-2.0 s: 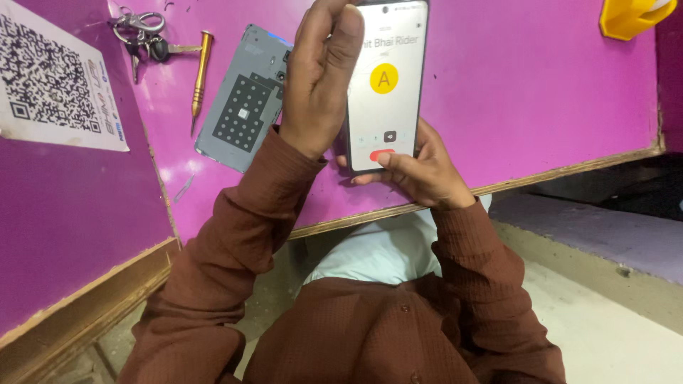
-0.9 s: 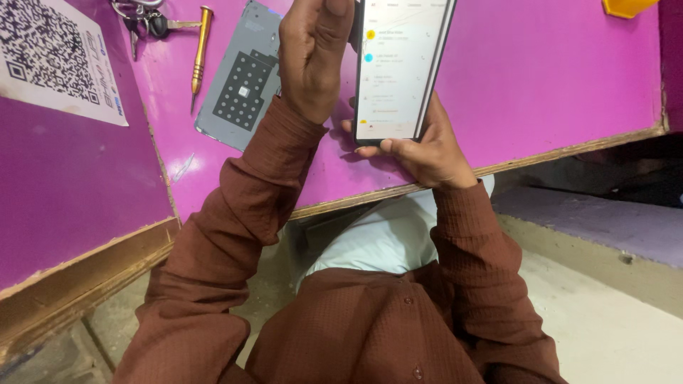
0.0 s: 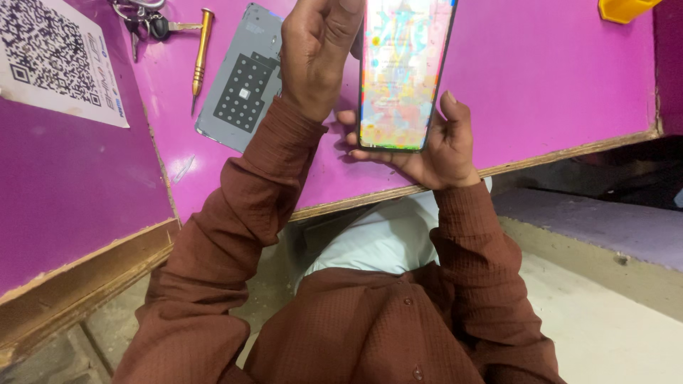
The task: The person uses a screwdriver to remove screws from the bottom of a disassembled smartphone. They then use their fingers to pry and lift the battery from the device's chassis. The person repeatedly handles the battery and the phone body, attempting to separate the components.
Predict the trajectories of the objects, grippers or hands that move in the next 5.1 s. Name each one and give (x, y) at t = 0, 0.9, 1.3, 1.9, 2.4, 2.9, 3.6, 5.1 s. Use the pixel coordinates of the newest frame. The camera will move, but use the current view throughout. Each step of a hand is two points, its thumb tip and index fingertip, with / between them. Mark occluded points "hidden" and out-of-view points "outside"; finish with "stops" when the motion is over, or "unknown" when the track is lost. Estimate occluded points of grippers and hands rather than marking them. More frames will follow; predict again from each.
smartphone with back cover removed: (406, 62) (375, 79) (373, 90) (390, 95) (393, 105) (393, 107) (421, 92) (376, 108)
left hand: (350, 4)/(360, 20) (343, 1)/outside (348, 31)/outside (345, 117)/(334, 77) (381, 101)/(367, 47) (381, 106)/(359, 46) (363, 158)/(339, 111) (364, 181)/(344, 115)
right hand: (453, 85)/(367, 78) (397, 115)/(405, 81) (394, 127)/(397, 98) (406, 132)/(393, 110) (402, 137)/(387, 124) (401, 137)/(384, 125) (424, 121)/(395, 118) (373, 173)/(401, 114)

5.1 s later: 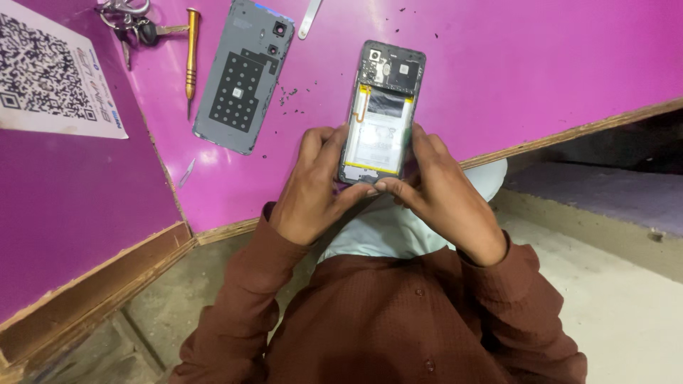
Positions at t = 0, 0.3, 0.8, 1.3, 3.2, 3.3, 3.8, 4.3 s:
smartphone with back cover removed: (382, 113) (383, 110) (386, 109) (389, 122) (403, 100) stops
gold precision screwdriver: (192, 62) (192, 62) (192, 62) (192, 62) hidden (218, 83) (255, 109) (276, 97)
left hand: (370, 192)/(347, 123) (370, 187)/(345, 120) (368, 184)/(348, 122) (354, 192)/(352, 135) (195, 68)/(182, 88) (201, 75)/(193, 88) (263, 117)/(267, 106) (282, 114)/(286, 101)
right hand: (379, 184)/(409, 118) (380, 180)/(415, 122) (384, 177)/(406, 129) (411, 173)/(396, 149) (398, 179)/(419, 132) (398, 186)/(419, 132) (404, 182)/(427, 127) (403, 184)/(423, 124)

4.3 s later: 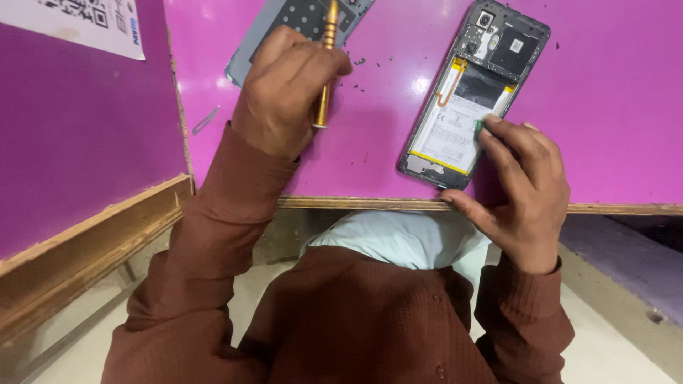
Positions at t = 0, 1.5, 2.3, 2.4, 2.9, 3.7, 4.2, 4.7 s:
gold precision screwdriver: (328, 55) (422, 144) (409, 133) (407, 137) (401, 150) (387, 127) stops
left hand: (327, 76)/(338, 64) (411, 165)/(434, 154) (420, 167)/(417, 140) (422, 166)/(418, 140) (424, 164)/(417, 142) (399, 151)/(398, 136) (403, 146)/(405, 129) (403, 145)/(405, 132)
right hand: (437, 191)/(485, 132) (434, 191)/(479, 130) (428, 177)/(442, 170) (428, 172)/(446, 167) (441, 174)/(446, 166) (425, 188)/(432, 174) (425, 186)/(431, 172) (425, 189)/(437, 170)

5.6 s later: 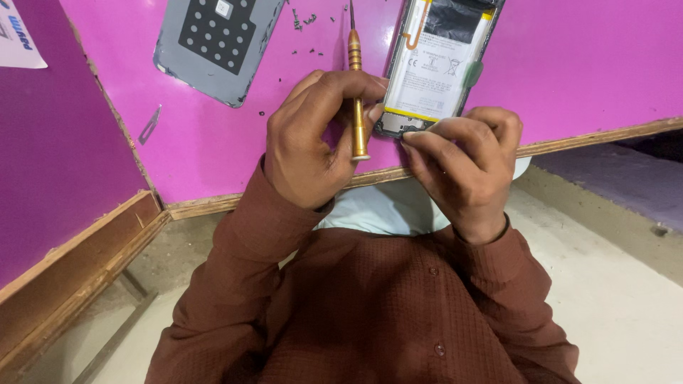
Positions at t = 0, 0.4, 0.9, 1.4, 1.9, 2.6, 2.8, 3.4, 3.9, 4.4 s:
gold precision screwdriver: (356, 83) (360, 84) (361, 84) (370, 89) (363, 96) (364, 145) (369, 146) (373, 147) (441, 129) (455, 130)
left hand: (375, 104)/(374, 88) (377, 107)/(375, 90) (373, 110)/(377, 91) (365, 119)/(383, 98) (395, 124)/(384, 98) (408, 168)/(391, 130) (414, 164)/(393, 130) (416, 165)/(395, 134) (427, 149)/(460, 91) (449, 141)/(491, 98)
right hand: (409, 146)/(416, 139) (409, 143)/(418, 133) (414, 139)/(426, 129) (410, 130)/(422, 121) (402, 152)/(407, 129) (377, 136)/(417, 72) (377, 135)/(415, 74) (384, 135)/(421, 83) (402, 142)/(435, 104) (437, 131)/(445, 108)

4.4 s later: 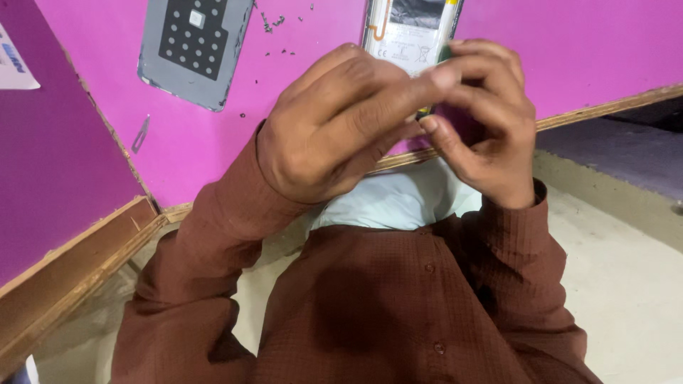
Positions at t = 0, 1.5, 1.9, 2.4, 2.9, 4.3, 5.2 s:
gold precision screwdriver: (420, 112) hidden hidden hidden hidden (396, 130) (385, 108)
left hand: (421, 125)/(446, 76) (424, 166)/(457, 133) (426, 176)/(455, 141) (428, 171)/(457, 140) (421, 170)/(461, 140) (412, 127)/(413, 100) (407, 124)/(398, 71)
right hand: (421, 120)/(428, 97) (394, 133)/(391, 121) (383, 137)/(390, 118) (380, 126)/(390, 115) (381, 143)/(376, 123) (392, 133)/(411, 92) (393, 135)/(411, 88)

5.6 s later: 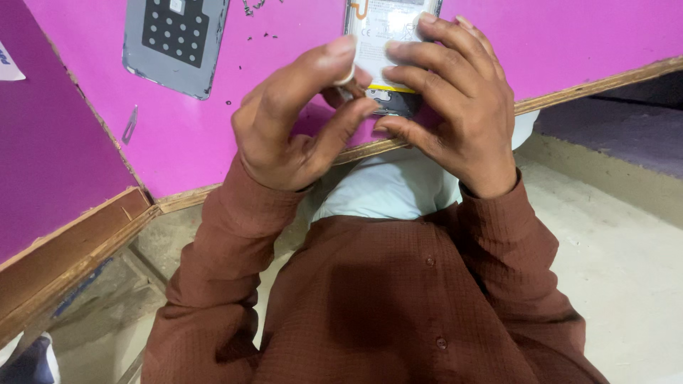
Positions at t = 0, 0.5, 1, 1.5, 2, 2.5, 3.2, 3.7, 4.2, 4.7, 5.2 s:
smartphone with back cover removed: (393, 12) (393, 12) (393, 12) (393, 12) (393, 12) (393, 12) (393, 12) (393, 12) (394, 7) (385, 2) outside
gold precision screwdriver: (347, 85) (353, 77) (320, 74) (333, 81) hidden hidden (282, 97) (267, 96) (309, 98) (286, 72) (330, 59)
left hand: (374, 105)/(345, 47) (374, 101)/(350, 51) (363, 88)/(300, 27) (374, 99)/(323, 32) (360, 103)/(364, 67) (382, 113)/(370, 65) (323, 84)/(270, 68) (284, 100)/(267, 95) (406, 116)/(330, 69) (401, 99)/(322, 67) (388, 82)/(346, 34)
right hand: (377, 122)/(391, 77) (377, 121)/(391, 74) (371, 123)/(387, 70) (375, 124)/(390, 74) (374, 124)/(391, 77) (381, 123)/(391, 76) (377, 125)/(388, 80) (374, 118)/(387, 79) (410, 116)/(411, 73) (433, 111)/(422, 65) (487, 34)/outside

